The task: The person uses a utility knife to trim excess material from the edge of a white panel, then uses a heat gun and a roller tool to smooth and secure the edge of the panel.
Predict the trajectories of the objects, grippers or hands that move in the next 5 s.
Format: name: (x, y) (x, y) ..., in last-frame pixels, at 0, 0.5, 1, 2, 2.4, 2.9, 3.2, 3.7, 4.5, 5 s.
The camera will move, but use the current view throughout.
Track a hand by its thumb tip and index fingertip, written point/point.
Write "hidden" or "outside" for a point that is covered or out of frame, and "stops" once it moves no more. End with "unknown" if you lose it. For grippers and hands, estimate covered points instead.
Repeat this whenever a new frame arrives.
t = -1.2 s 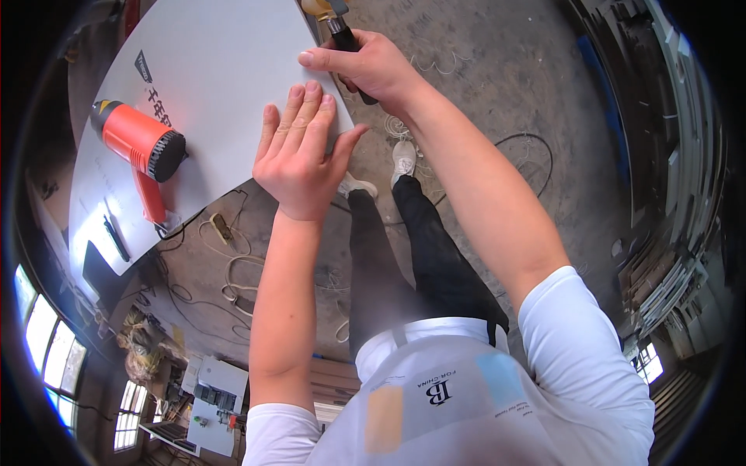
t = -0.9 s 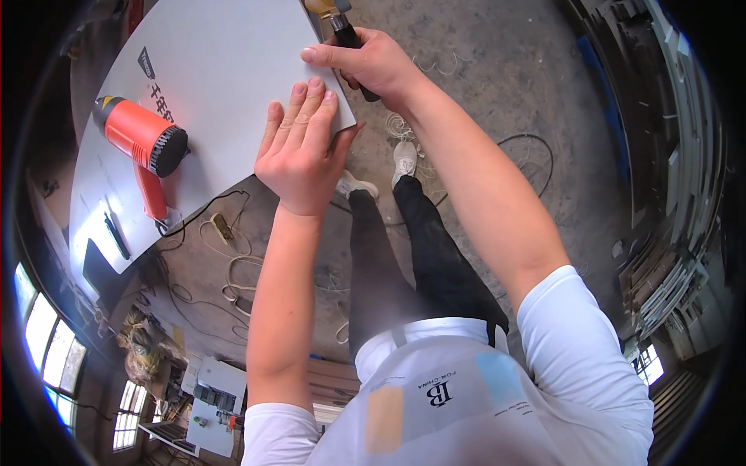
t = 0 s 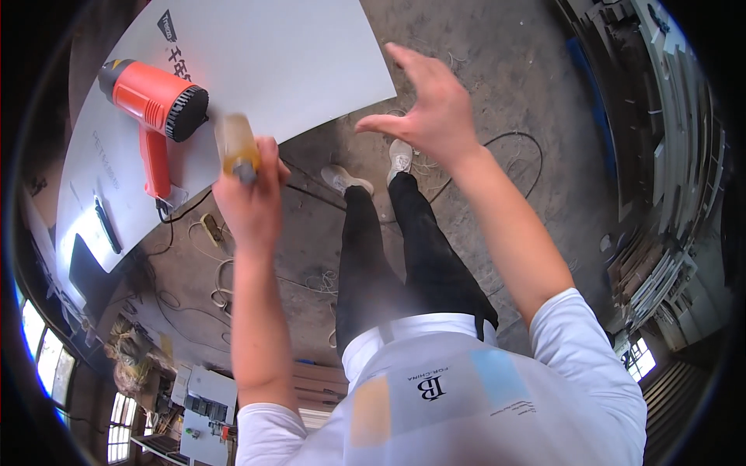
hand roller with amber wheel and black handle: (244, 165) (244, 122) (241, 124) (243, 121) (241, 120) (241, 120) (241, 121) (240, 122) (236, 121) (232, 122)
left hand: (269, 135)/(276, 144) (274, 108)/(270, 134) stops
right hand: (363, 120)/(395, 59) (375, 112)/(389, 58) (390, 103)/(390, 73) (454, 77)/(446, 82) (423, 91)/(430, 99) (382, 104)/(378, 63) (387, 109)/(378, 70) (385, 110)/(379, 75) (360, 111)/(383, 60) (386, 110)/(395, 83)

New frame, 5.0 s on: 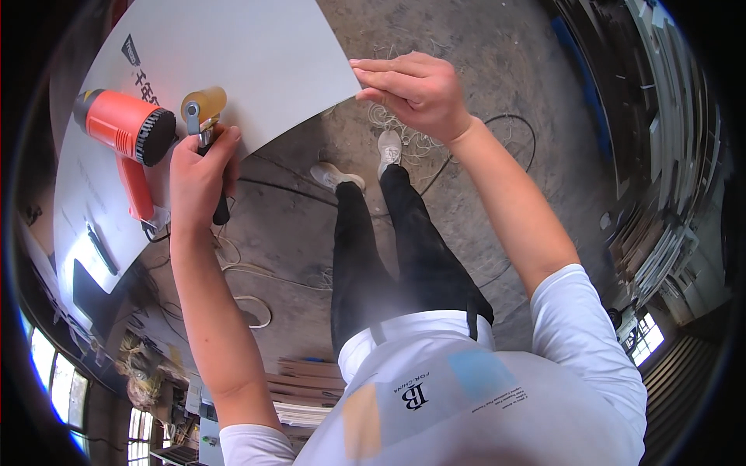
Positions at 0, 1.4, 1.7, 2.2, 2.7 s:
hand roller with amber wheel and black handle: (205, 136) (208, 135) (212, 133) (255, 159) (254, 295)
left hand: (238, 126)/(235, 142) (239, 124)/(238, 138) (242, 122)/(240, 138) (271, 168)/(267, 172) (265, 296)/(267, 290)
right hand: (359, 106)/(365, 77) (372, 72)/(373, 79) (336, 88)/(363, 85) (422, 88)/(414, 105) (216, 163)/(226, 136)

